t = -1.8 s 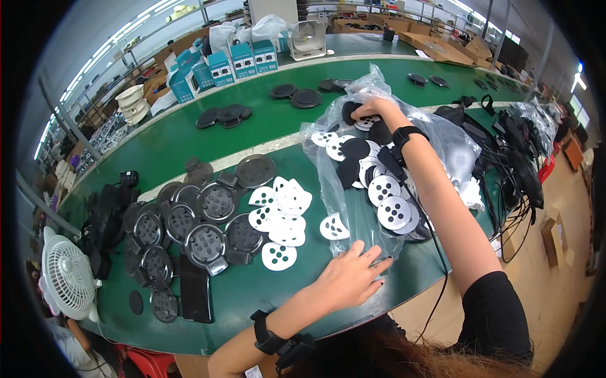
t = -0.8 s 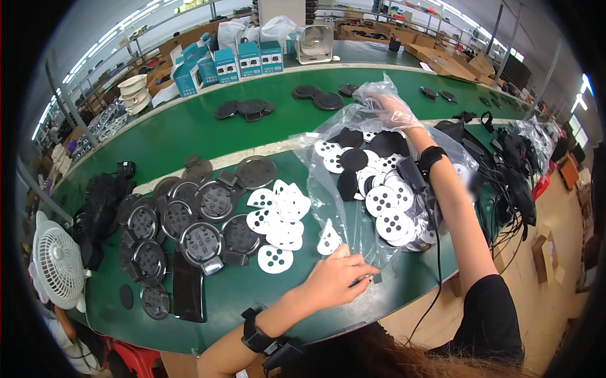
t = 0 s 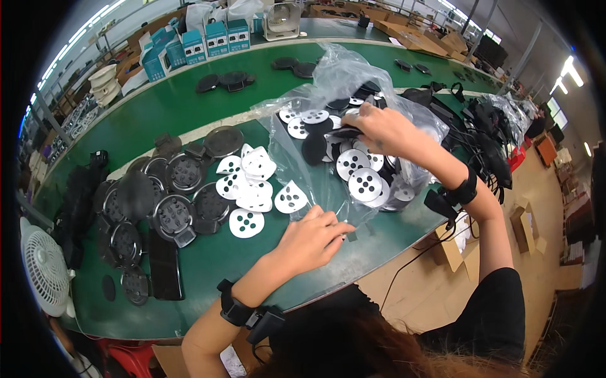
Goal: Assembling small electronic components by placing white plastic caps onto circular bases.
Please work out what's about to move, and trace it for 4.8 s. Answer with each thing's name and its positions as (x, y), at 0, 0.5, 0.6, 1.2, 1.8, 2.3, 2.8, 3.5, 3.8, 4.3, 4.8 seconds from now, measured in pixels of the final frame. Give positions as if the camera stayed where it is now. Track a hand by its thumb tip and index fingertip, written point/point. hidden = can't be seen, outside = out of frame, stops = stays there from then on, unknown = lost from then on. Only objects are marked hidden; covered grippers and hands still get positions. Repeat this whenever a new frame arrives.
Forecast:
clear plastic bag of round pads: (352, 137) (354, 142) stops
black round adhesive pad: hidden hidden hidden hidden hidden hidden hidden hidden (381, 137) (365, 116) (254, 181)
left hand: (340, 240)/(351, 231) (338, 241)/(352, 232) (337, 240)/(352, 231) (338, 243)/(355, 236) (340, 243)/(354, 237) (340, 245)/(355, 237) (340, 246)/(353, 240) (341, 246)/(355, 240) (341, 247)/(354, 241) (344, 240)/(353, 221) (246, 195)/(261, 180)
right hand: (363, 137)/(345, 121) (385, 156)/(385, 124) (395, 171)/(384, 127) (397, 169)/(369, 131) (378, 124)/(364, 116) (354, 159)/(331, 121) (406, 180)/(375, 139) (398, 174)/(377, 144) (382, 150)/(375, 138) (364, 102)/(377, 117) (287, 193)/(258, 186)

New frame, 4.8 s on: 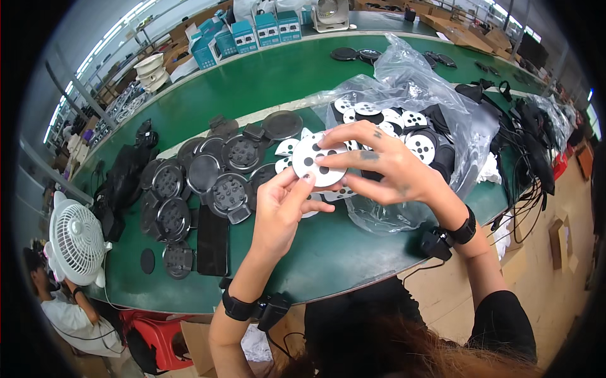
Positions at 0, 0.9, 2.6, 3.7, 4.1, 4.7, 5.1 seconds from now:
black round adhesive pad: (319, 160) (325, 161) (333, 168) (360, 150) (341, 160) (348, 160) (344, 166)
smoky plastic circular base: (264, 181) (264, 181) (264, 181) (254, 171) (307, 188) (324, 180) (330, 184)
left hand: (310, 173)/(324, 160) (315, 192)/(329, 199) (321, 193)/(337, 185) (246, 177)/(247, 180) (247, 167)/(285, 163) (325, 218)/(317, 196) (333, 228)/(323, 207)
right hand: (349, 174)/(324, 164) (339, 196)/(335, 183) (360, 147)/(325, 156) (376, 147)/(340, 137) (352, 173)/(342, 153) (354, 155)/(351, 154) (353, 168)/(351, 165)

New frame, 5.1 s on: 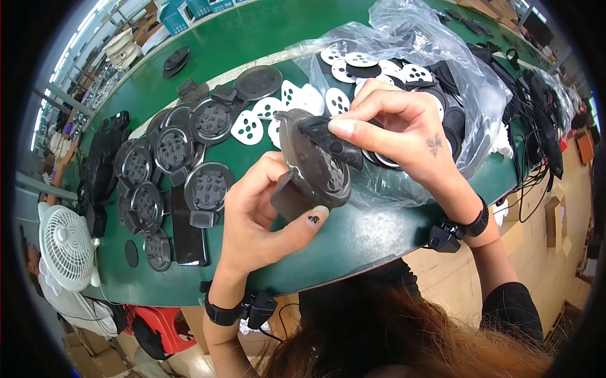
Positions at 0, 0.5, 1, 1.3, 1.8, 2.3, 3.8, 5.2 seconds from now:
black round adhesive pad: (330, 140) (331, 142) (324, 145) (317, 146) (312, 146) (304, 135) outside outside
smoky plastic circular base: (312, 161) (313, 163) (311, 164) (309, 161) (307, 141) (309, 137) outside outside
smoky plastic circular base: (209, 187) (209, 187) (209, 187) (209, 187) (209, 187) (209, 187) (304, 232) (330, 225)
left hand: (319, 215)/(305, 190) (321, 209)/(308, 184) (322, 205)/(305, 184) (320, 204)/(298, 186) (291, 185)/(287, 130) (267, 150)/(256, 131) (298, 132)/(325, 143) (319, 148)/(328, 161)
right hand: (344, 135)/(342, 131) (341, 136)/(338, 133) (337, 139)/(334, 135) (334, 148)/(326, 133) (336, 126)/(329, 121) (327, 116)/(343, 130) (357, 133)/(360, 118) (342, 146)/(339, 136)

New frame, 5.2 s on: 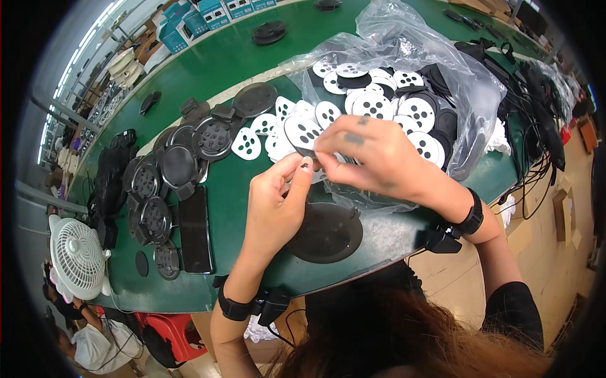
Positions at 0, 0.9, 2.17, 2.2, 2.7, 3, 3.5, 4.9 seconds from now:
smoky plastic circular base: (324, 232) (316, 249) (282, 143) (282, 143) (291, 144) (292, 149) (295, 146) (284, 128)
black round adhesive pad: (305, 134) (305, 122) (333, 126) (331, 126) (322, 128) (316, 131) (314, 129) (283, 128)
left hand: (309, 161)/(319, 173) (283, 151)/(321, 144) (294, 167)/(254, 131) (297, 167)/(255, 132) (310, 176)/(271, 139) (316, 177)/(275, 139) (314, 174)/(272, 136) (266, 144)/(245, 115)
right hand: (331, 158)/(326, 149) (345, 139)/(311, 62) (343, 106)/(333, 103) (341, 107)/(332, 105) (340, 117)/(327, 106) (340, 123)/(327, 109) (339, 123)/(326, 109) (311, 110)/(317, 120)

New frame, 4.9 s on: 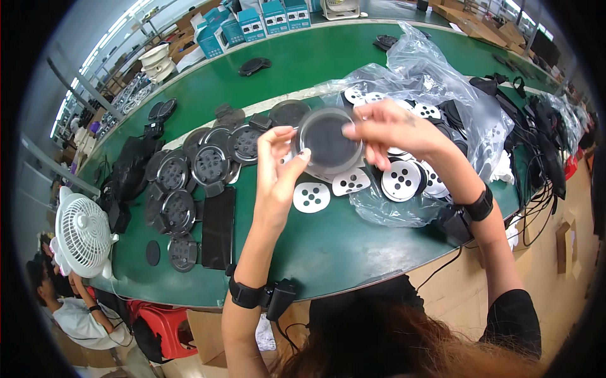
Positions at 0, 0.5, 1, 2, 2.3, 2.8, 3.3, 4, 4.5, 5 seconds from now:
smoky plastic circular base: (330, 141) (353, 51) (353, 51) (353, 51) (353, 51) (353, 51) (353, 51) (353, 51) (353, 51) hidden
black round adhesive pad: (330, 141) (353, 51) (353, 51) (353, 51) (353, 51) (353, 51) (353, 51) (353, 51) (353, 51) hidden
smoky plastic circular base: (246, 144) (248, 141) (225, 150) (330, 245) (334, 247) (341, 240) (346, 239) (349, 236) (349, 238) (337, 255)
black round adhesive pad: (401, 180) (401, 180) (401, 180) (375, 157) (366, 150) (360, 155) (358, 157) (355, 161) (363, 159) (381, 181)
left hand: (305, 154)/(288, 126) (256, 164)/(246, 144) (210, 134)/(205, 122) (340, 178)/(354, 189) (339, 180)/(344, 194) (342, 183)/(345, 192) (344, 183)/(347, 188) (345, 185)/(344, 193) (346, 183)/(349, 191) (344, 194)/(348, 204)
right hand: (349, 130)/(351, 140) (390, 163)/(387, 134) (396, 187)/(392, 160) (368, 168)/(365, 139) (363, 185)/(368, 169) (360, 189)/(362, 180) (365, 188)/(362, 176) (370, 190)/(368, 179) (374, 171)/(374, 161) (375, 148)/(364, 133)

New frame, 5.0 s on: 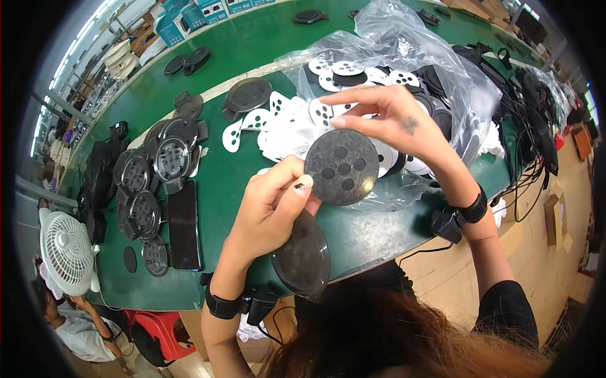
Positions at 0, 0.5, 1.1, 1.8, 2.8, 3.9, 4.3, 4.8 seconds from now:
smoky plastic circular base: (302, 253) (297, 252) (288, 210) (302, 141) (345, 209) (354, 229) (356, 219) (356, 224)
black round adhesive pad: (341, 167) (342, 189) (347, 138) (358, 103) (348, 175) (346, 213) (346, 206) (347, 206)
left hand: (305, 181)/(311, 191) (310, 183)/(319, 184) (256, 136)/(276, 170) (259, 145)/(270, 134) (304, 169)/(325, 175) (323, 183)/(324, 193) (321, 184)/(313, 197) (322, 190)/(314, 202)
right hand: (341, 123)/(327, 106) (350, 136)/(327, 182) (353, 106)/(334, 115) (367, 82)/(345, 78) (346, 159)/(327, 157) (349, 210)/(343, 193) (343, 202)/(336, 188) (338, 206)/(336, 190)

